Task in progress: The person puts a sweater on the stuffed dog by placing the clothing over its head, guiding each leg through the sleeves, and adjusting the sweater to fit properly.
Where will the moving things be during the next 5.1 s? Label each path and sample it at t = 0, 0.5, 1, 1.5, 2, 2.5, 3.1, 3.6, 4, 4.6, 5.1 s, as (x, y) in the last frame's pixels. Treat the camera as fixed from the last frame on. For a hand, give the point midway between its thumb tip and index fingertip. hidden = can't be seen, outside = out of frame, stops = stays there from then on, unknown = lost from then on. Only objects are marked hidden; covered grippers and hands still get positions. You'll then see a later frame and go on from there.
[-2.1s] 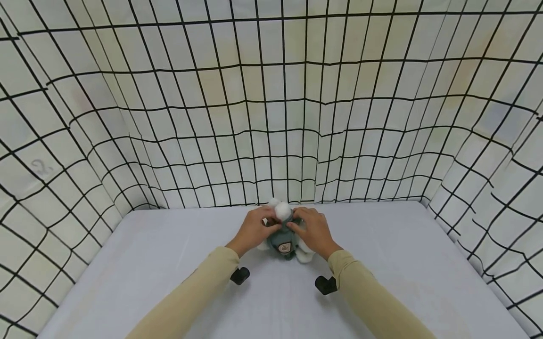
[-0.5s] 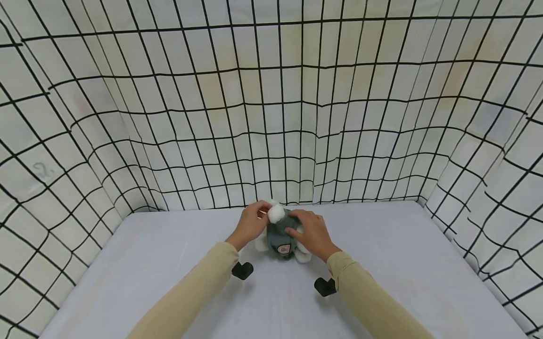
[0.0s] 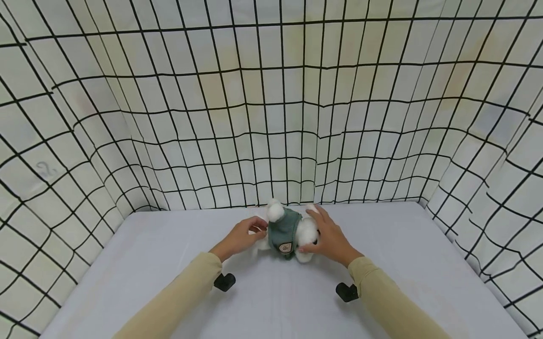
white stuffed dog: (288, 234) (288, 234) (293, 219) (294, 227) (296, 242) (295, 243) (293, 245) stops
small green sweater: (283, 234) (283, 233) (286, 218) (294, 222) (303, 229) (305, 231) (304, 232) (302, 234) (301, 236) stops
left hand: (257, 229) (257, 241) (257, 220) (261, 208) (266, 220) (267, 223) (267, 226) (278, 230) (284, 228) (281, 227) (271, 233)
right hand: (291, 228) (297, 233) (302, 218) (311, 208) (314, 218) (306, 224) (294, 228) (291, 229) (288, 230) (295, 229) (287, 232)

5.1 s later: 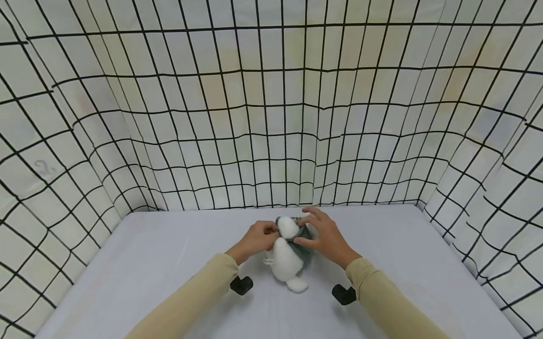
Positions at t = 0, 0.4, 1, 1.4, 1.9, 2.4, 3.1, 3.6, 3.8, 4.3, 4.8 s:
white stuffed dog: (293, 250) (291, 249) (292, 251) (292, 251) (295, 246) (298, 245) (295, 224) (286, 220) stops
small green sweater: (302, 240) (301, 242) (304, 245) (304, 245) (302, 240) (301, 237) (292, 224) (283, 222) (284, 222) (285, 222) (287, 225)
left hand: (270, 235) (269, 230) (281, 230) (278, 226) (271, 236) (272, 247) (266, 240) (265, 239) (266, 236) (268, 235) (271, 242)
right hand: (286, 233) (281, 226) (284, 223) (289, 224) (304, 226) (311, 227) (291, 199) (284, 202) (295, 207) (287, 226) (292, 234)

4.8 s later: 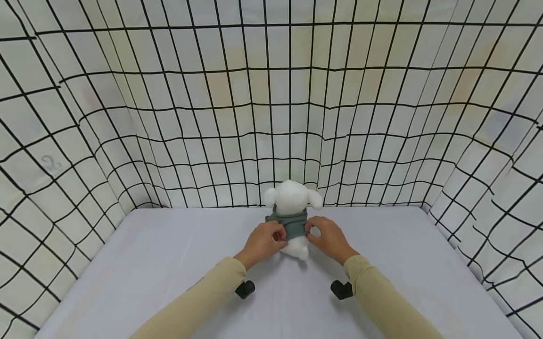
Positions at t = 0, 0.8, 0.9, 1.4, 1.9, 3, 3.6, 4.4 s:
white stuffed dog: (291, 220) (292, 227) (292, 227) (290, 219) (289, 218) (301, 215) (299, 221) (292, 209)
small green sweater: (290, 225) (290, 237) (290, 236) (289, 229) (287, 228) (297, 219) (296, 219) (290, 221)
left hand: (275, 242) (267, 257) (267, 257) (268, 247) (266, 238) (255, 222) (265, 211) (267, 217)
right hand: (295, 234) (299, 250) (299, 250) (295, 233) (284, 222) (296, 217) (294, 226) (292, 217)

